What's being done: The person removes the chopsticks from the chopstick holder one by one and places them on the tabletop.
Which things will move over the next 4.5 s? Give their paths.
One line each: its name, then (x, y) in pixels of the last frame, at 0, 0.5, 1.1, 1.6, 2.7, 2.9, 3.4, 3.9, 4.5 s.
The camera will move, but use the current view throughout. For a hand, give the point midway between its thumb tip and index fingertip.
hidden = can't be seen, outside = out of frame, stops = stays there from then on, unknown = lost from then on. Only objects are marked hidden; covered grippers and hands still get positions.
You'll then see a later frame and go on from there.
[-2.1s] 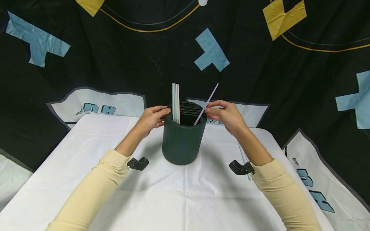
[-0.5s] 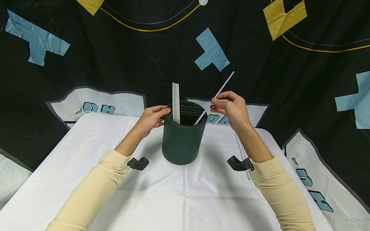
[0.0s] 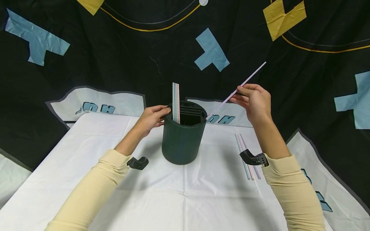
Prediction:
purple straw-like chopstick: (236, 91) (238, 109) (239, 136) (238, 150) (238, 155) stops
right hand: (241, 86) (244, 103) (241, 127) (237, 139) (238, 146) (239, 147) (238, 147) (238, 147) (239, 142)

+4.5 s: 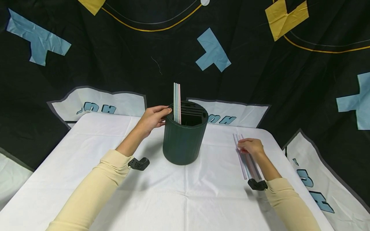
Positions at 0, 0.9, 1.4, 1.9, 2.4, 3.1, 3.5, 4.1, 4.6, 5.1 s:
pink straw-like chopstick: (180, 109) (180, 109) (180, 109) (180, 109) (180, 109) (180, 109) (188, 104) (203, 96) (219, 93) (230, 105)
right hand: (240, 142) (218, 110) (197, 105) (186, 105) (181, 108) (181, 109) (189, 103) (207, 91) (228, 81) (238, 93)

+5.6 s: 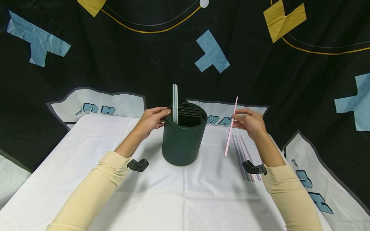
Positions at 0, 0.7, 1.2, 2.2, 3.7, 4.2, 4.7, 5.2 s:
pink straw-like chopstick: (231, 126) (234, 148) (235, 152) (235, 157) (236, 158) (236, 158) hidden hidden
right hand: (236, 113) (235, 135) (234, 140) (235, 144) (233, 125) (215, 110) (192, 107) (179, 108)

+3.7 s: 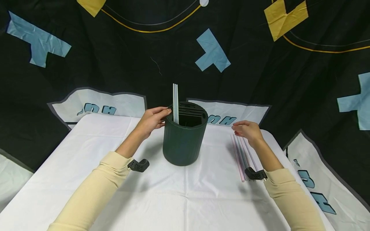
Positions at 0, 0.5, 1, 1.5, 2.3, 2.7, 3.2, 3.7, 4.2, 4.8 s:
pale green straw-like chopstick: (177, 110) (177, 110) (177, 110) (177, 110) (177, 110) (178, 110) (178, 110) (179, 110) (185, 105) (202, 98)
right hand: (234, 125) (215, 110) (192, 106) (180, 108) (178, 109) (179, 109) (179, 109) (180, 109) (187, 103) (207, 91)

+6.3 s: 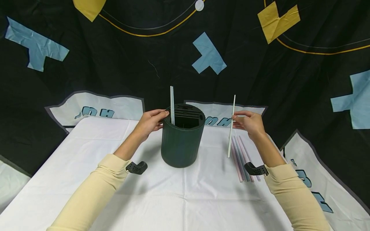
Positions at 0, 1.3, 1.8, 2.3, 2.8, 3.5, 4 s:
pale green straw-like chopstick: (232, 126) (231, 154) (231, 157) stops
right hand: (235, 115) (231, 142) (231, 145) (231, 147) (232, 147) (232, 147) (231, 141)

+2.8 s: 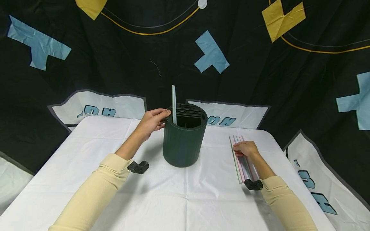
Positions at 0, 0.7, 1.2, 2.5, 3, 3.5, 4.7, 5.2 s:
right hand: (234, 147) (234, 147) (234, 141) (194, 109) (180, 108) (176, 110) (176, 110) (181, 107)

